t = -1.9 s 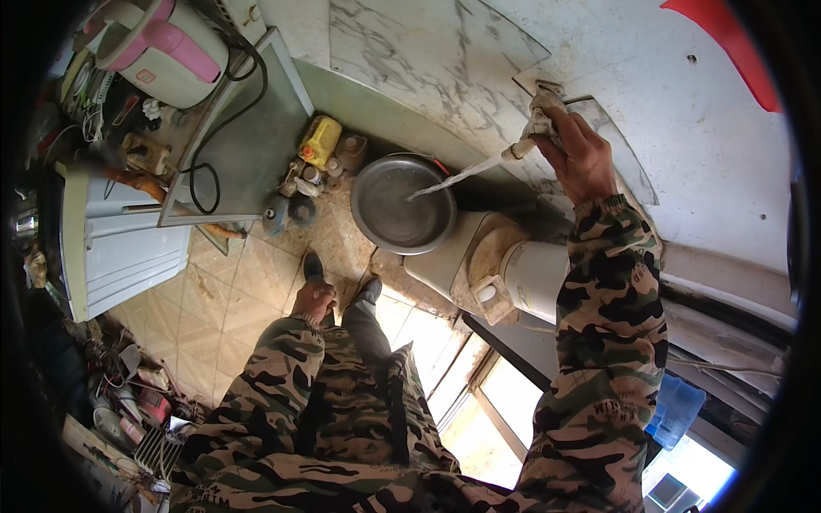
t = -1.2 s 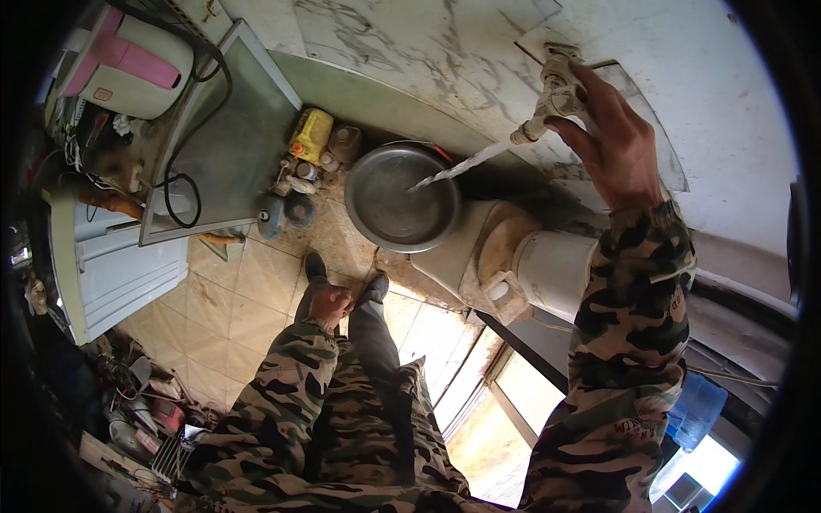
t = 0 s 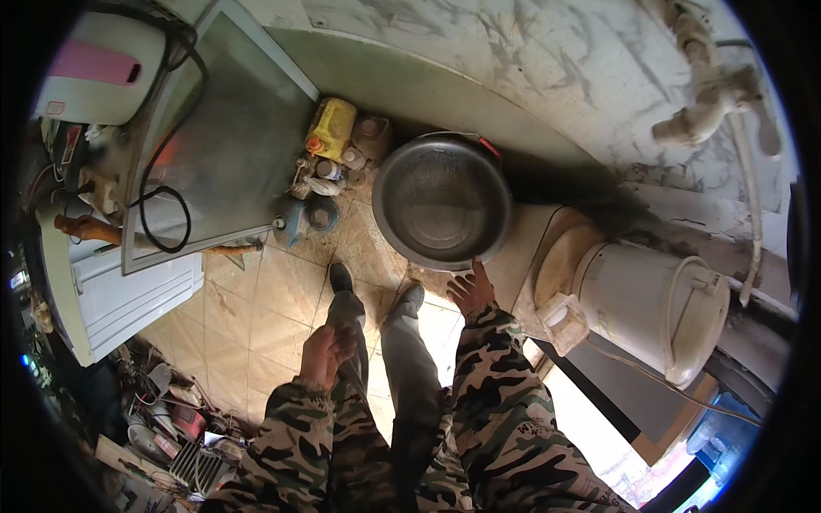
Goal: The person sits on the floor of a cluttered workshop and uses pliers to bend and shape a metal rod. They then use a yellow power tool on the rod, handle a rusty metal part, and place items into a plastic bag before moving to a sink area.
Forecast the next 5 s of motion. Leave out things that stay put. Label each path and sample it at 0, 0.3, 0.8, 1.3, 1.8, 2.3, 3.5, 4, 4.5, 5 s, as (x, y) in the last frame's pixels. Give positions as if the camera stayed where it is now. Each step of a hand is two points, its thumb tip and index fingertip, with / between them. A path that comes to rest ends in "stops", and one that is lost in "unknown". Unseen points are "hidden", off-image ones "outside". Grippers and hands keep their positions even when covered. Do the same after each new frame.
round metal basin: (443, 201) (443, 204) (421, 230) (364, 300) (363, 285) (375, 275) (365, 283) stops
left hand: (328, 326)/(344, 326) (350, 349)/(359, 350) (317, 345)/(326, 347) (300, 358)/(307, 357) (313, 371)/(315, 367) (327, 367)/(329, 361) (214, 356)/(219, 351) (133, 304)/(135, 299) (94, 160)/(79, 131) (84, 164)/(75, 138)
right hand: (476, 258)/(465, 273) (463, 251)/(462, 251) (446, 297)/(451, 289) (390, 351)/(400, 346) (387, 325)/(388, 323) (391, 323)/(398, 322) (138, 205)/(116, 182) (120, 193)/(114, 175) (79, 127)/(63, 116) (65, 131)/(69, 94)

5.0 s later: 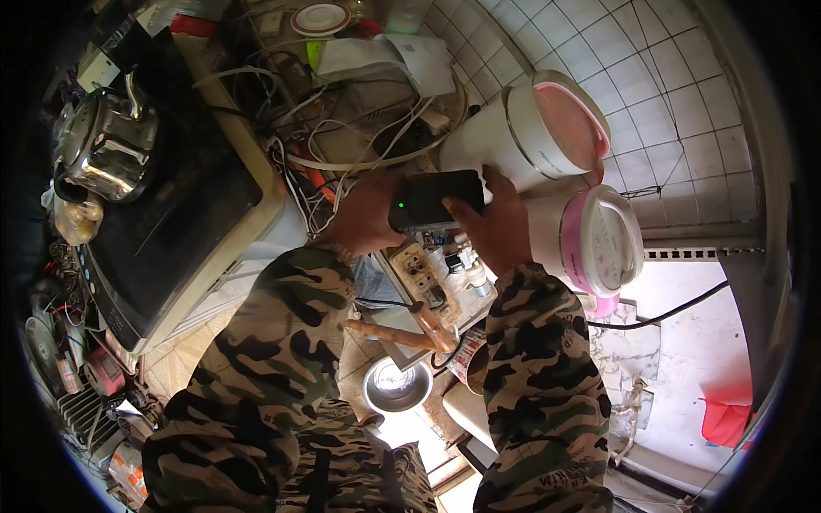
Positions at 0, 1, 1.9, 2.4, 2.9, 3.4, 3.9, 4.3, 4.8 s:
black battery pack: (446, 198) (470, 225) (494, 273) (472, 368) (342, 489) outside (101, 466) hidden hidden
black battery charger with green light: (403, 206) (418, 215) (431, 212) (408, 208) (408, 208) (408, 208) hidden hidden hidden
left hand: (399, 230)/(401, 181) (411, 235)/(426, 178) (405, 229)/(421, 177) (385, 357)/(396, 313) (318, 512)/(332, 446) outside/(191, 497) unknown
right hand: (447, 204)/(473, 173) (481, 229)/(484, 234) (525, 289)/(513, 272) (485, 398)/(501, 360) outside/(396, 490) outside (118, 486)/(96, 452) unknown

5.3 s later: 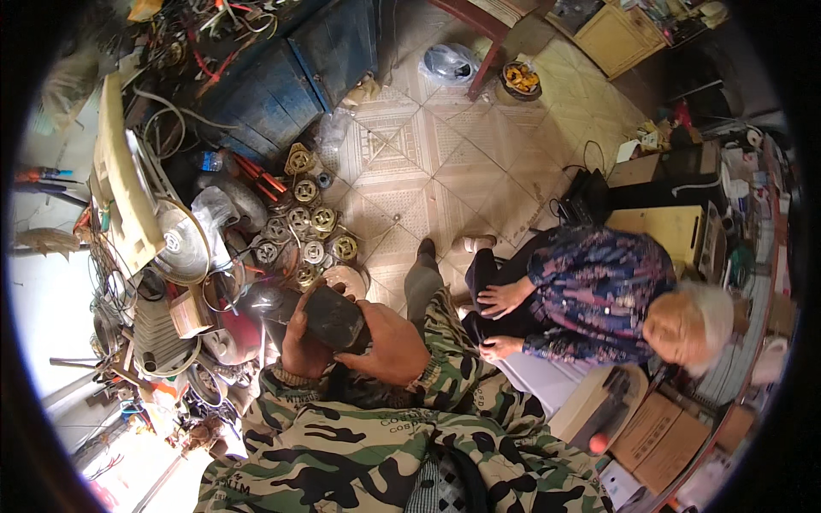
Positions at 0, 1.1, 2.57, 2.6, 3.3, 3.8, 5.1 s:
black battery pack: (335, 319) (408, 28) hidden hidden hidden hidden hidden
blue wooden cabinet door: (339, 45) (334, 45) (395, 53) (395, 53) (371, 50) (343, 47) (343, 47)
left hand: (296, 315)/(321, 285) (317, 46)/(302, 40) (419, 28)/(411, 31) (418, 28)/(411, 32) (381, 56)/(362, 65) (423, 175)/(424, 178) (349, 94)/(352, 89)
right hand: (342, 358)/(358, 302) (409, 27)/(411, 33) (309, 24)/(306, 15) (311, 23)/(307, 14) (375, 26)/(374, 25) (411, 76)/(407, 76) (360, 72)/(356, 74)

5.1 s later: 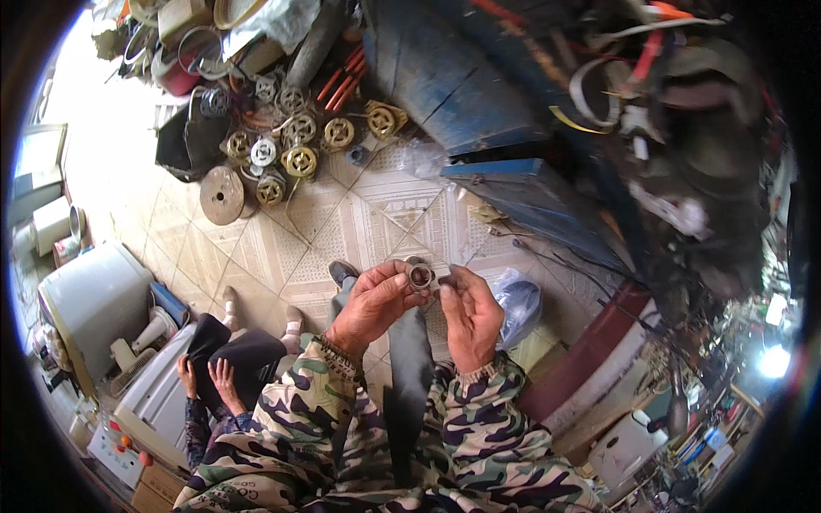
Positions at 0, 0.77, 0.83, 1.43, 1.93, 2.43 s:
blue wooden cabinet door: (539, 205) (558, 204) (547, 196) (497, 239) (520, 224) (526, 192)
left hand: (400, 274)/(415, 273) (541, 174)/(550, 141) (537, 175)/(547, 143) (515, 291)/(505, 263) (513, 267)/(526, 220) (452, 236)/(424, 181)
right hand: (444, 291)/(449, 274) (575, 243)/(579, 232) (573, 217)/(579, 206) (539, 185)/(535, 189) (551, 187)/(548, 180) (497, 306)/(499, 292)

